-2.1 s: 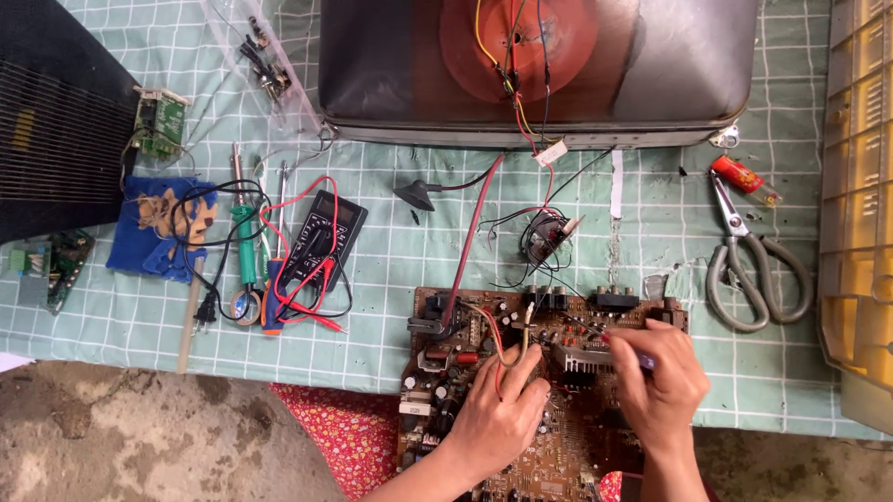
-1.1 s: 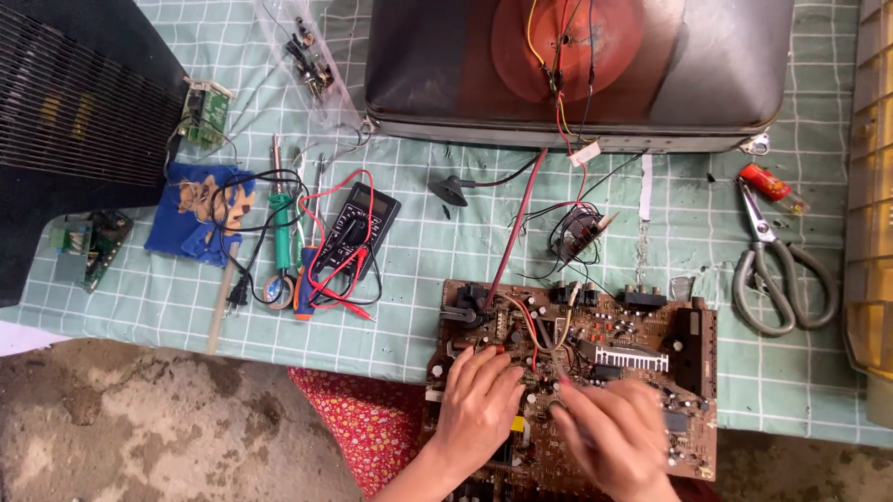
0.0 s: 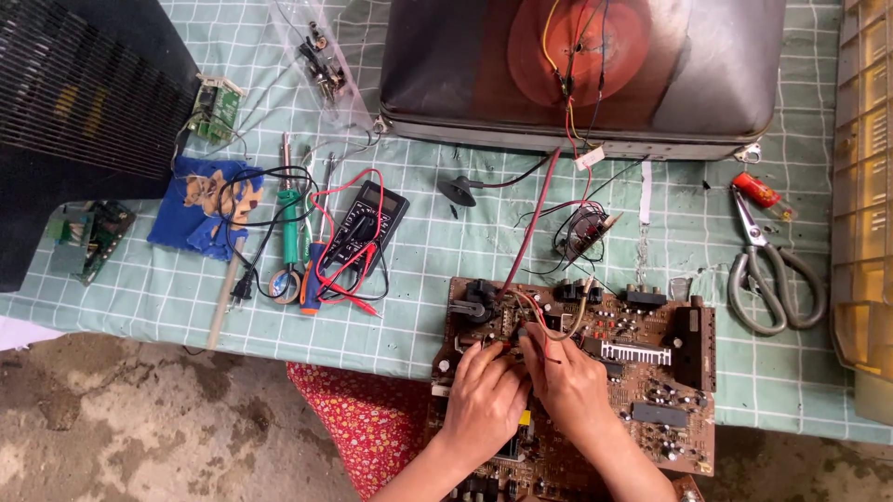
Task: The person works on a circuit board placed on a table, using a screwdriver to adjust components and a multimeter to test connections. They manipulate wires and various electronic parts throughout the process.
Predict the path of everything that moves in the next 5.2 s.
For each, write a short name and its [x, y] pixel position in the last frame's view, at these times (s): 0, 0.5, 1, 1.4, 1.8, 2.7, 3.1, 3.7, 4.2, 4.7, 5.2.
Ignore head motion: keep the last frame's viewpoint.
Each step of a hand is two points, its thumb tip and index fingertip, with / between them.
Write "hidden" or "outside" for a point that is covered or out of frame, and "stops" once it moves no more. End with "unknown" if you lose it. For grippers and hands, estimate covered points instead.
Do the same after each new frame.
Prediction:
thin screwdriver: [530, 346] [553, 380] [527, 378] [534, 385] [561, 399] [558, 407] [613, 424] [601, 428] [597, 417] [590, 413] [586, 405]
left hand: [522, 380]/[518, 379] [529, 383]/[526, 372] [522, 388]/[520, 379] [521, 388]/[520, 379] [527, 386]/[524, 382] [526, 388]/[525, 388] [527, 384]/[529, 372] [555, 379]/[551, 354] [556, 379]/[551, 352] [547, 385]/[558, 351] [537, 380]/[568, 351]
right hand: [523, 342]/[531, 327] [547, 391]/[552, 373] [526, 385]/[530, 369] [533, 391]/[536, 377] [557, 410]/[559, 397] [554, 416]/[557, 403] [621, 427]/[616, 420] [598, 434]/[599, 420] [599, 434]/[603, 420] [592, 428]/[599, 414] [589, 429]/[592, 407]

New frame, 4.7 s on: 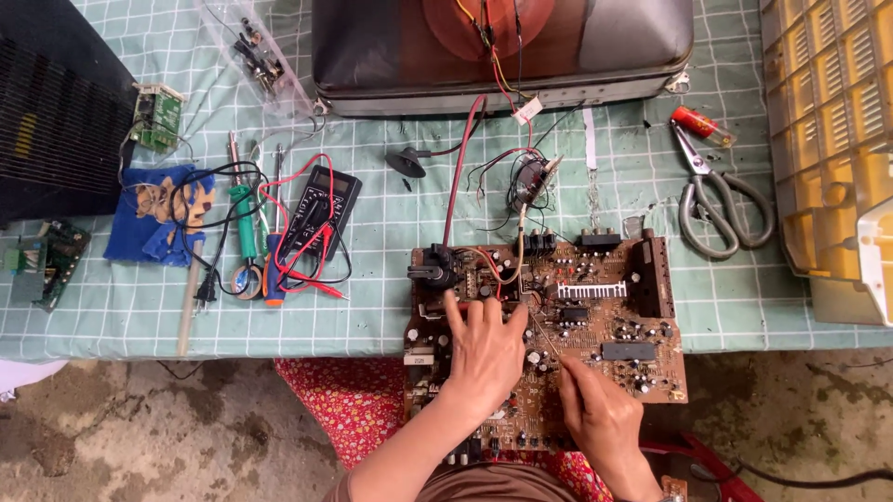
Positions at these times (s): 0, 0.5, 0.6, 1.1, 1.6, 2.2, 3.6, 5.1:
thin screwdriver: [558, 358] [556, 353] [554, 352] [551, 350] [546, 338] [545, 344] [541, 335] [541, 332]
right hand: [562, 373]/[565, 358] [562, 377]/[561, 354] [561, 377]/[560, 351] [554, 378]/[561, 346] [551, 370]/[550, 339] [554, 382]/[551, 344] [548, 371]/[549, 336] [553, 361]/[548, 336]

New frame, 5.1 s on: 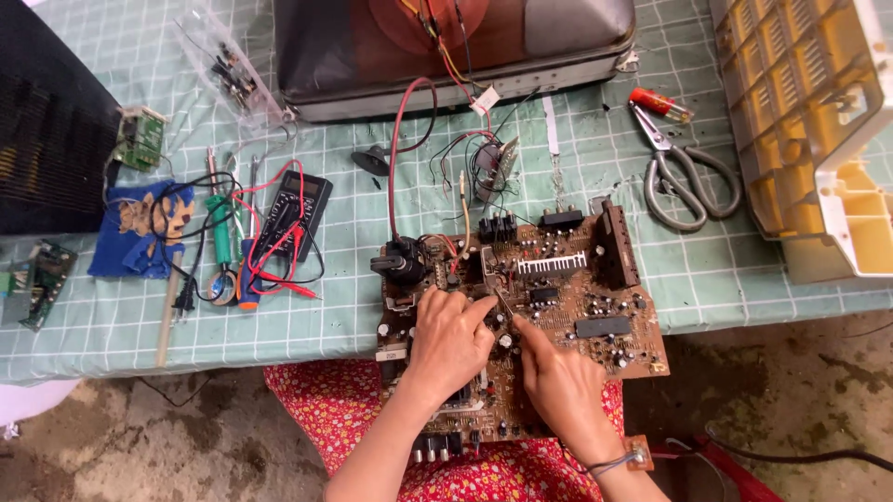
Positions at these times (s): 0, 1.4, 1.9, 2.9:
large brown circuit board: [516, 332] [518, 332] [516, 331] [512, 353]
thin screwdriver: [513, 317] [527, 330] [523, 323] [538, 341]
left hand: [480, 327]/[491, 294] [483, 324]/[489, 303] [486, 321]/[489, 301] [420, 386]/[414, 353]
right hand: [527, 344]/[521, 320] [537, 363]/[533, 325] [534, 358]/[532, 320] [552, 370]/[543, 349]

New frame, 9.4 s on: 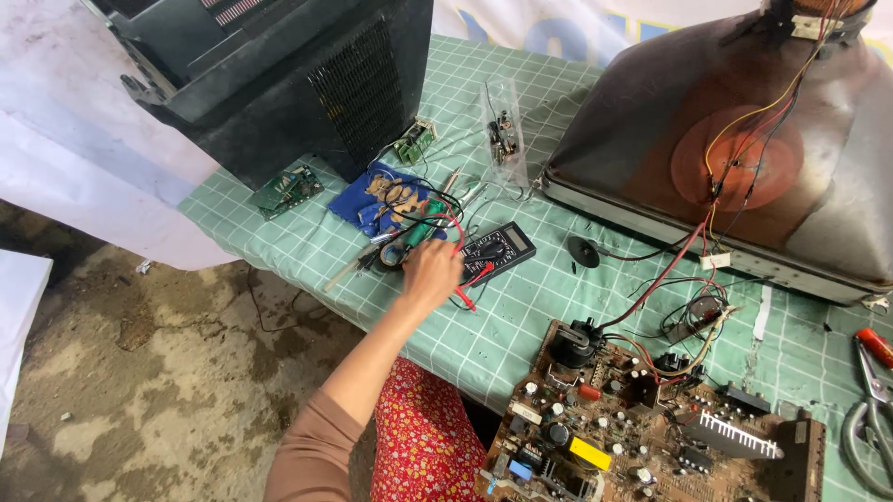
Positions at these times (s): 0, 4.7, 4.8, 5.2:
black multimeter: [493, 251] [506, 335] stops
black test probe: hidden [420, 345] [440, 397] outside
left hand: [460, 261]/[455, 260] [414, 374]/[420, 364] [413, 446]/[432, 459] outside

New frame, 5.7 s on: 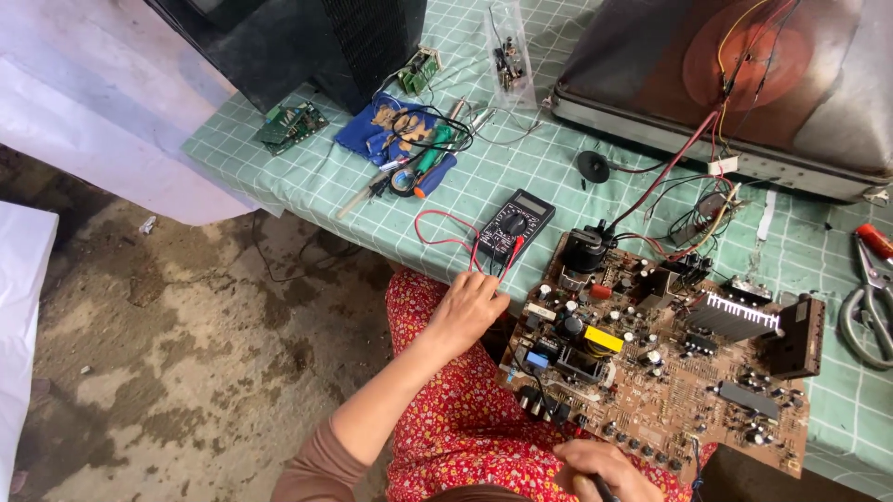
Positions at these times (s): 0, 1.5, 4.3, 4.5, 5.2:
red test probe: hidden [589, 434] [603, 450] hidden hidden
black test probe: [603, 488] [639, 408] [617, 439] hidden hidden
left hand: [483, 302]/[494, 299] [534, 411]/[526, 407] [513, 223]/[512, 217] [512, 223]/[513, 218] [511, 211]/[520, 205]
right hand: [573, 475]/[562, 459] [608, 441]/[596, 404] [588, 464]/[578, 448] unknown

